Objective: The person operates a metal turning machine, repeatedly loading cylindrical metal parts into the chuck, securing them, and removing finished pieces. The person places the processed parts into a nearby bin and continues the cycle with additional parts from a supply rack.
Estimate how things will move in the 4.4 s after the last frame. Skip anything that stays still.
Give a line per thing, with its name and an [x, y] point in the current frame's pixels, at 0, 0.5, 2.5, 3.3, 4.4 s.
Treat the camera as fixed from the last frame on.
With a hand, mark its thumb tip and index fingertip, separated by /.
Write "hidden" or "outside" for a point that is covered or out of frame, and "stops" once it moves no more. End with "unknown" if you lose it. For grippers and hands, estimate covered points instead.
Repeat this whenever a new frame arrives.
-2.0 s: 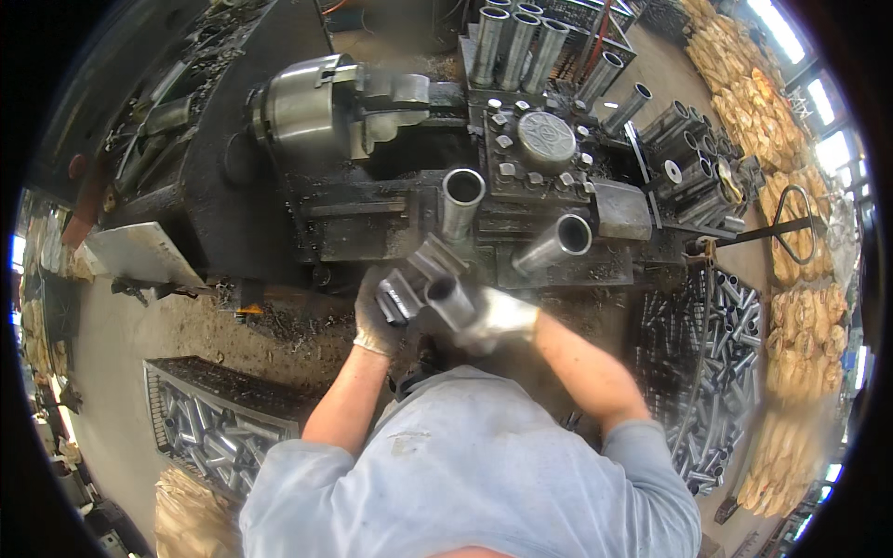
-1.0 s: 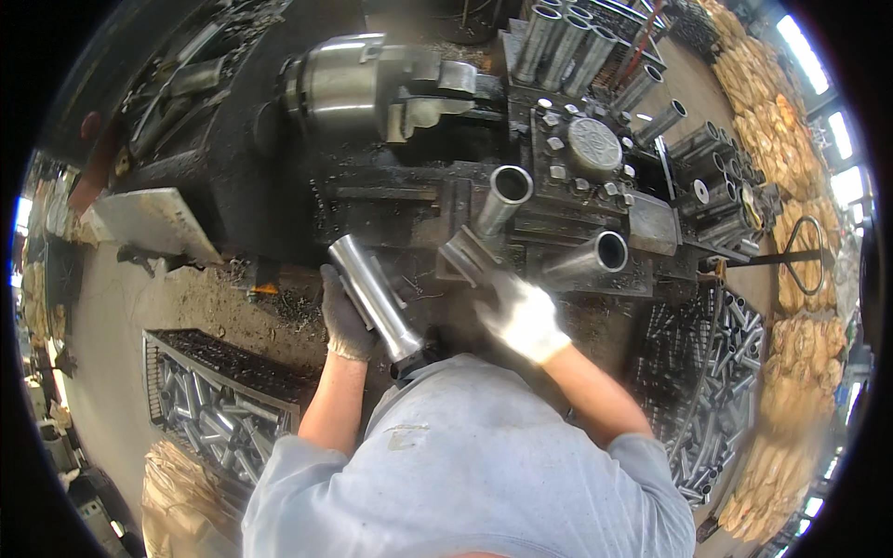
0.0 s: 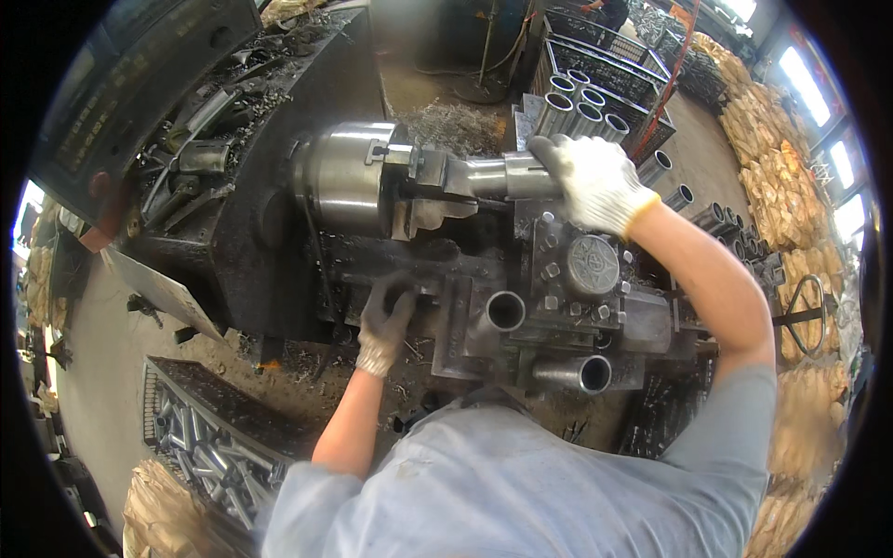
steel tube: [572, 374] [572, 374] [413, 504] outside outside
steel tube: [502, 177] [487, 193] hidden hidden hidden
left hand: [407, 302]/[404, 283] [255, 379]/[276, 376] [409, 550]/[406, 545] [543, 556]/[549, 551] unknown
right hand: [563, 198]/[544, 150] [506, 223]/[509, 197] [423, 482]/[414, 466] outside outside

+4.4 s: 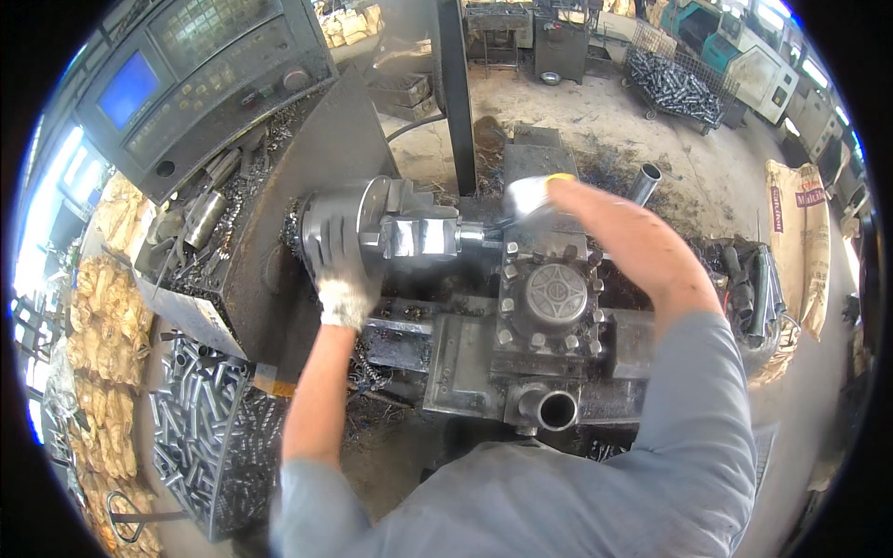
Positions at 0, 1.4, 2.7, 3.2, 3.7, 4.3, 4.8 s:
steel tube: [548, 409] [548, 409] [548, 409] [482, 425] [387, 383] [468, 209] [476, 234]
steel tube: [473, 234] [527, 196] [645, 517] hidden hidden hidden hidden
metal half sleeve: hidden hidden [404, 389] [437, 434] [378, 380] hidden hidden
metal half sleeve: hidden hidden [467, 365] [467, 365] [461, 360] [481, 201] hidden
left hand: [372, 265]/[347, 216] [375, 202]/[358, 165] [419, 377]/[428, 364] [429, 392]/[462, 397] [375, 335]/[401, 339] [440, 324]/[433, 300] [274, 405]/[289, 400]
right hand: [531, 220]/[532, 217] [576, 208]/[575, 186] [650, 523]/[653, 525] [484, 420]/[493, 388] [450, 369]/[470, 350] [518, 217]/[504, 178] [495, 256]/[495, 231]

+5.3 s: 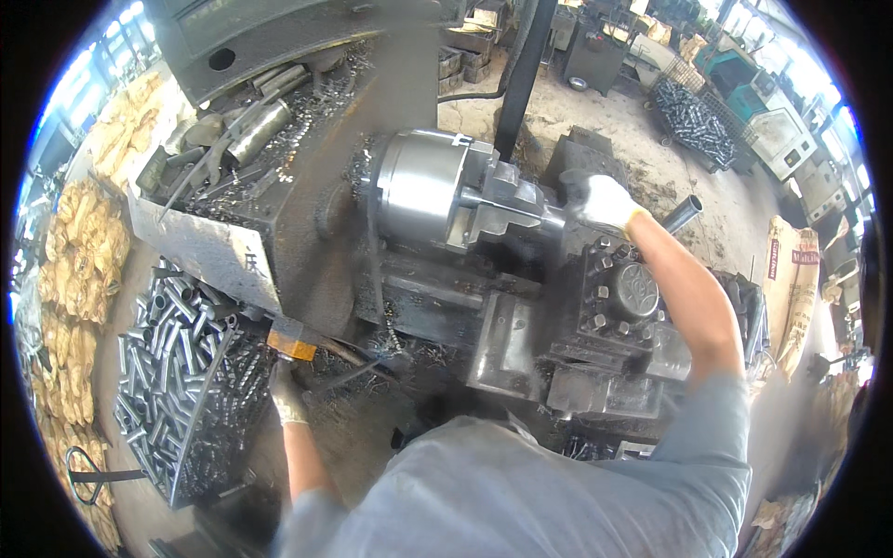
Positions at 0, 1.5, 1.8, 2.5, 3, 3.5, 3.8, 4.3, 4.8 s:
left hand: [281, 358]/[293, 361] outside outside outside outside outside [495, 538]/[498, 533] outside unknown
right hand: [566, 212]/[564, 178] [361, 503]/[350, 495] outside outside unknown

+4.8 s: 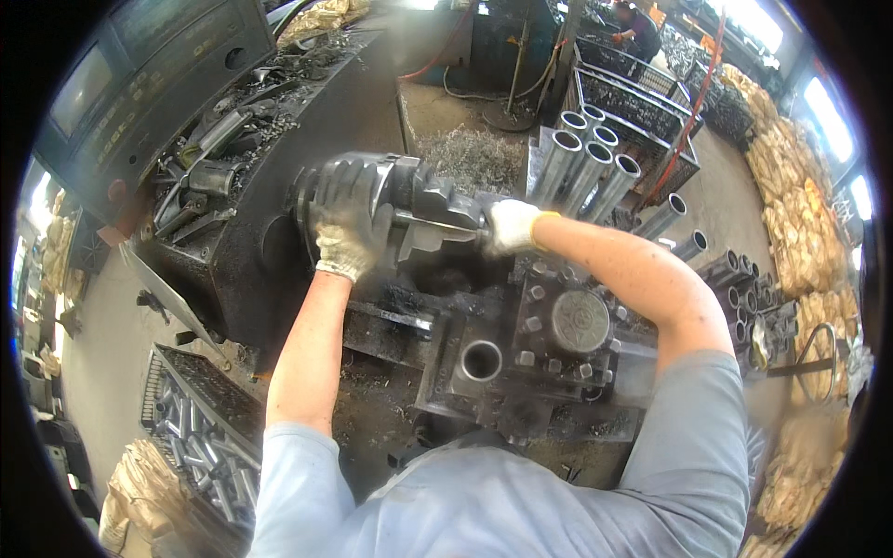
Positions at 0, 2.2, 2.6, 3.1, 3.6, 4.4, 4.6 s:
steel tube: [477, 365] [477, 365] [477, 365] [482, 346] [369, 362] [489, 227] [500, 231]
steel tube: [483, 223] [419, 401] [449, 421] [580, 439] [544, 433] stops
metal half sleeve: hidden [433, 407] [407, 411] [384, 390] [357, 363] hidden hidden
metal half sleeve: hidden [451, 401] [437, 374] [439, 375] [442, 376] [519, 225] [522, 228]
left hand: [384, 208]/[373, 170] [436, 390]/[440, 384] [393, 375]/[423, 387] [496, 366]/[481, 313] [332, 314]/[380, 321] [459, 313]/[458, 290] [369, 354]/[370, 341]
right hand: [492, 258]/[500, 233] [442, 440]/[468, 404] [451, 444]/[464, 416] [546, 429]/[561, 419] [439, 407]/[451, 389] [545, 262]/[534, 201] [546, 243]/[535, 212]

